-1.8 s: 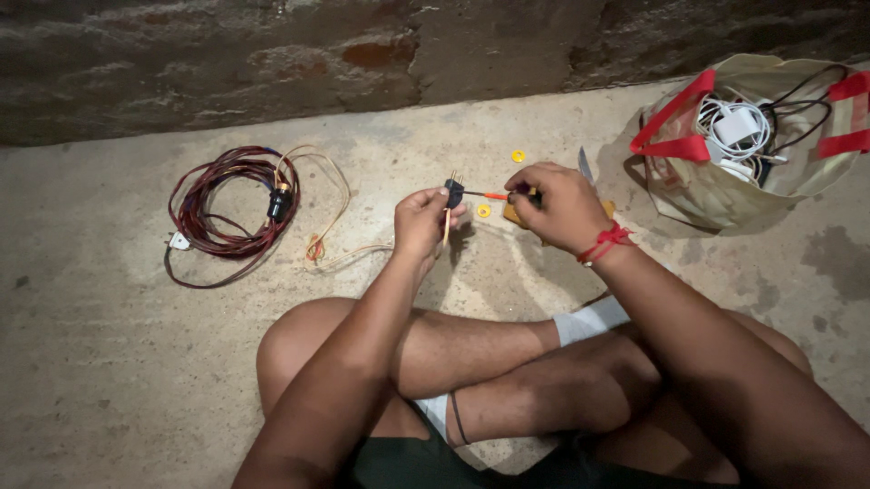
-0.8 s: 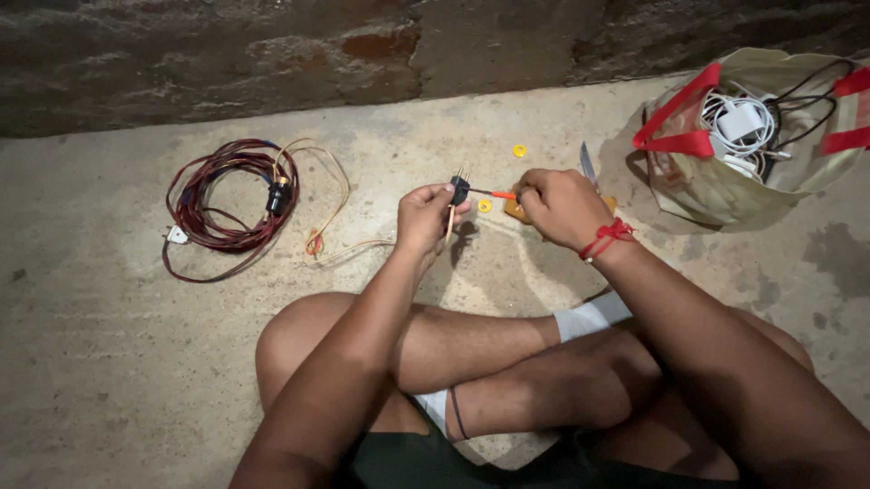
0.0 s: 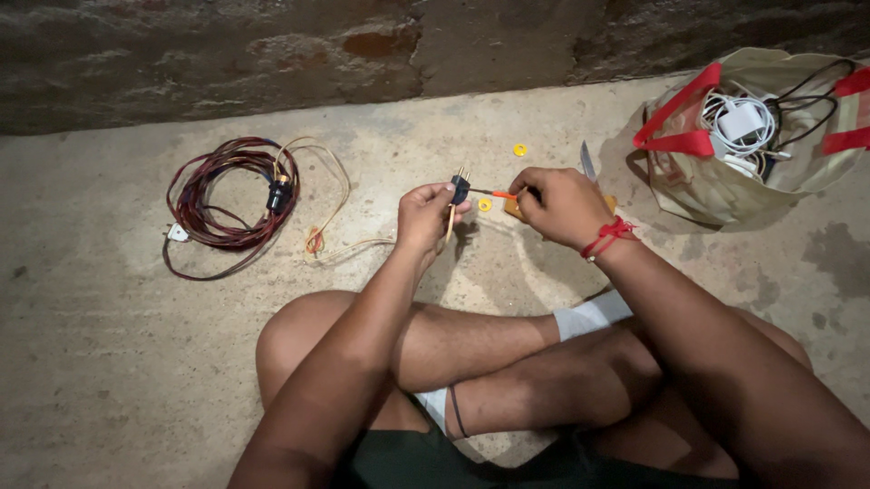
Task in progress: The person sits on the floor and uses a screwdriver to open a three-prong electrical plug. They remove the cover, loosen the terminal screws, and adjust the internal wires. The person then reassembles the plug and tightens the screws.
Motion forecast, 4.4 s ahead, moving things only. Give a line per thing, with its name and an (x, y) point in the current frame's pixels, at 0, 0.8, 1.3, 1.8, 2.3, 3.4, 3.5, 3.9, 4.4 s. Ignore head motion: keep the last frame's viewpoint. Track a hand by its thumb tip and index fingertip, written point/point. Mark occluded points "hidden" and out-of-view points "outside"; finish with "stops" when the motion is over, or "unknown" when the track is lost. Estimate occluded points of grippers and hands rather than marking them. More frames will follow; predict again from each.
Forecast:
orange and black screwdriver: (508, 196) (509, 199) (507, 199) (510, 204) (508, 207) (515, 230) (512, 245) (508, 275) (508, 275)
electrical plug with cream cord: (459, 189) (460, 189) (460, 189) (463, 190) (464, 190) (462, 185) (461, 185) (465, 187) (482, 198)
left hand: (450, 187)/(457, 189) (451, 186)/(458, 189) (452, 187)/(459, 190) (454, 187)/(460, 190) (455, 188)/(461, 190) (452, 185)/(458, 184) (451, 185)/(458, 183) (453, 186)/(462, 187) (471, 197)/(476, 195)
right hand: (524, 198)/(517, 194) (517, 212)/(516, 198) (521, 208)/(516, 199) (524, 207)/(517, 206) (518, 213)/(516, 207) (513, 235)/(518, 236) (515, 248)/(519, 249) (516, 242)/(512, 234) (484, 215)/(490, 188)

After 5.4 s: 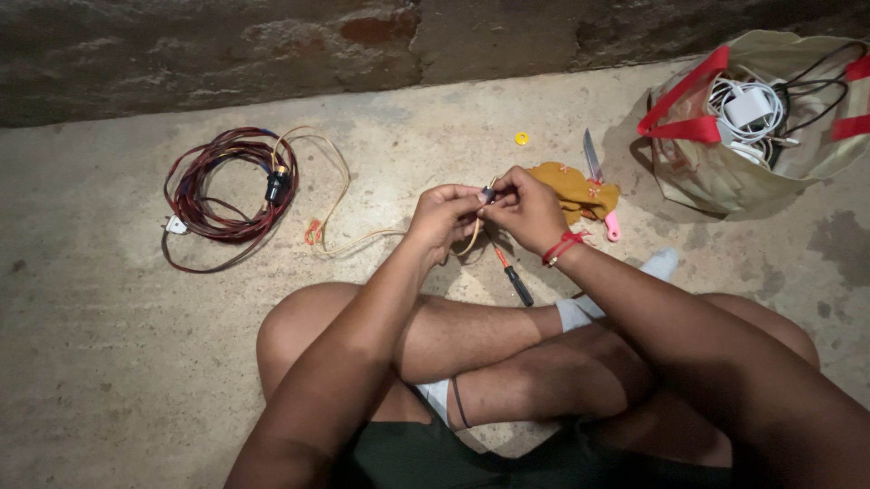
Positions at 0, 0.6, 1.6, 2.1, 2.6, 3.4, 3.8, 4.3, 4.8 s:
electrical plug with cream cord: (487, 196) (485, 199) (487, 214) (486, 207) (489, 208) (486, 205) (476, 198) (487, 194) (491, 190)
left hand: (478, 199)/(480, 195) (479, 200)/(482, 198) (480, 206)/(490, 208) (477, 197)/(484, 206) (487, 215)/(487, 200) (485, 206)/(484, 196) (475, 194)/(481, 190) (481, 192)/(482, 186) (468, 191)/(477, 183)
right hand: (484, 210)/(499, 193) (492, 201)/(496, 192) (493, 203)/(499, 210) (500, 208)/(496, 191) (502, 205)/(497, 199) (500, 205)/(494, 201) (512, 190)/(505, 183) (486, 210)/(490, 186) (495, 206)/(494, 184)

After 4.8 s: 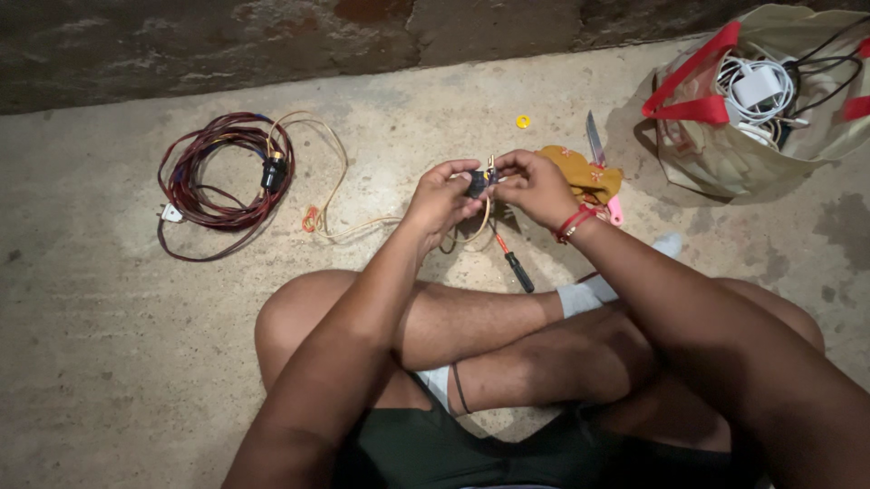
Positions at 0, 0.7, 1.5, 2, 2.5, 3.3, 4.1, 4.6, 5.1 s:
black plug cover half: (493, 177) (496, 176) (496, 174) (492, 178) (493, 178) (483, 188) (482, 187) (484, 186) (495, 195)
black plug cover half: (476, 183) (458, 182) hidden hidden hidden hidden hidden hidden hidden
left hand: (466, 175)/(475, 167) (450, 185)/(451, 165) (476, 194)/(481, 178) (490, 200)/(488, 170) (482, 198)/(487, 169) (470, 177)/(474, 169) (469, 171)/(474, 171) stops
right hand: (494, 190)/(493, 168) (497, 192)/(496, 172) (494, 190)/(497, 173) (498, 187)/(496, 169) (495, 190)/(493, 167) (491, 200)/(481, 177) (496, 183)/(482, 180) (497, 182)/(483, 182) (506, 195)/(502, 191)

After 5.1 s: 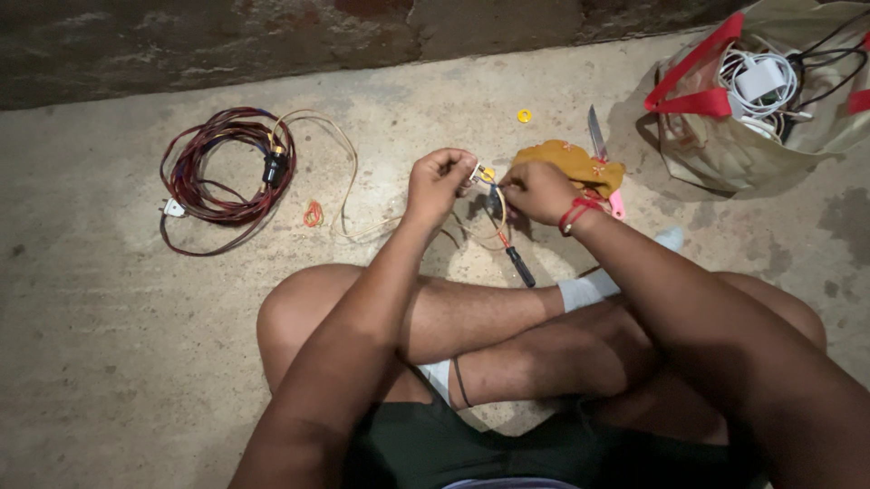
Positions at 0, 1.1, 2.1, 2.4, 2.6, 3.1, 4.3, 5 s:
orange and black screwdriver: (510, 249) (510, 249) (510, 171) (500, 181) stops
electrical plug with cream cord: (480, 174) (472, 174) (463, 161) stops
black plug cover half: (498, 190) (497, 149) stops
left hand: (471, 160)/(474, 162) (465, 163)/(468, 163) (460, 160)/(461, 152) (459, 164)/(458, 145) (457, 164)/(457, 145) (458, 162)/(458, 149) (458, 166)/(458, 154) (459, 169)/(458, 159)
right hand: (508, 190)/(504, 186) (513, 206)/(511, 210) (513, 178)/(500, 170) (496, 184)/(486, 188) (497, 186)/(486, 193) (495, 187)/(483, 194) (496, 188)/(489, 197) (503, 183)/(496, 188)

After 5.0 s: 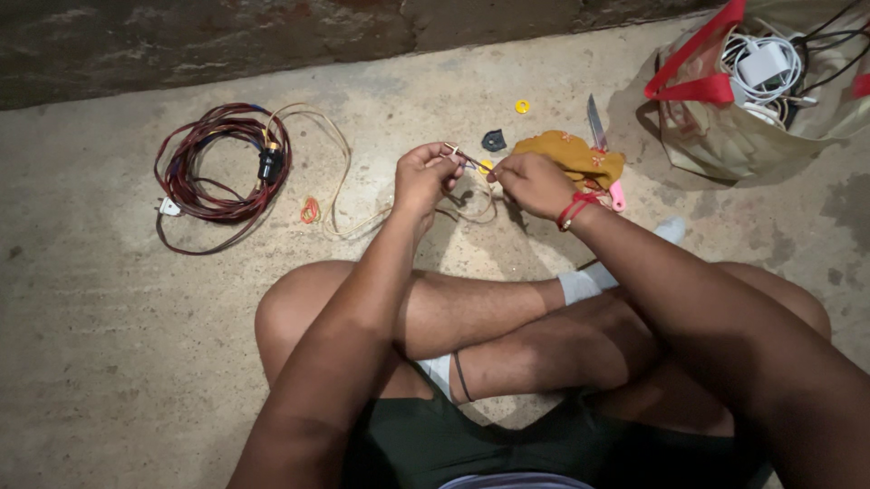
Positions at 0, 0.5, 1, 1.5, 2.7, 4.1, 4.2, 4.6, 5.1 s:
orange and black screwdriver: (499, 175) (502, 175) (505, 177) (510, 179) (521, 161) (517, 167) stops
electrical plug with cream cord: (454, 153) (455, 157) (467, 160) (468, 162) (487, 171) (490, 177) stops
left hand: (456, 160)/(455, 150) (458, 163)/(459, 157) (464, 165)/(466, 159) (467, 166)/(469, 162) (479, 173)/(482, 169) (481, 178)/(483, 176) (481, 179)/(484, 177) (482, 180)/(484, 172) (480, 180)/(485, 165)

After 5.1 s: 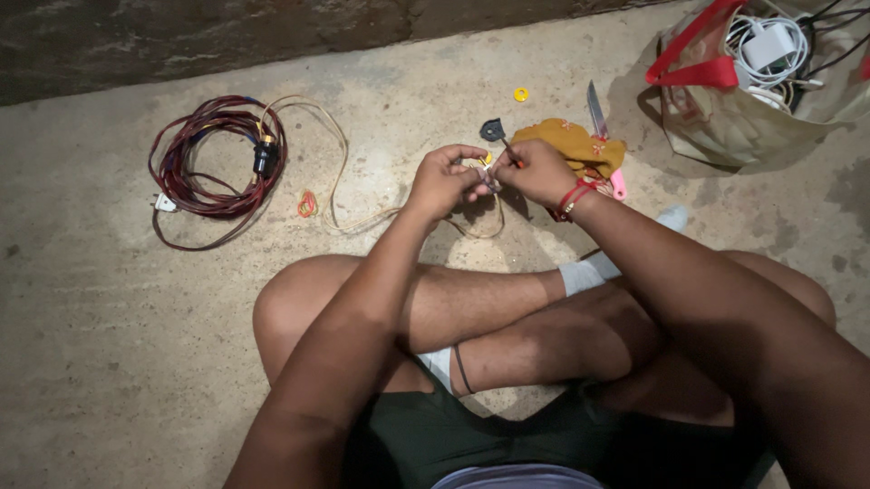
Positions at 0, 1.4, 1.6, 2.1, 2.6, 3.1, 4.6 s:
orange and black screwdriver: (518, 162) (521, 164) (523, 160) (535, 178) (532, 182) (528, 175) (529, 174)
electrical plug with cream cord: (488, 171) (471, 181) (472, 176) (467, 167) (469, 152) stops
left hand: (479, 172)/(485, 157) (470, 177)/(470, 171) (468, 172)/(470, 168) (461, 160)/(469, 149) (469, 154)/(477, 145) (465, 146)/(475, 145) (469, 153)/(478, 149)
right hand: (497, 171)/(501, 173) (505, 171)/(512, 182) (505, 161)/(506, 173) (515, 167)/(502, 174) (511, 175)/(498, 177) (516, 162)/(494, 167) (514, 165)/(497, 167)

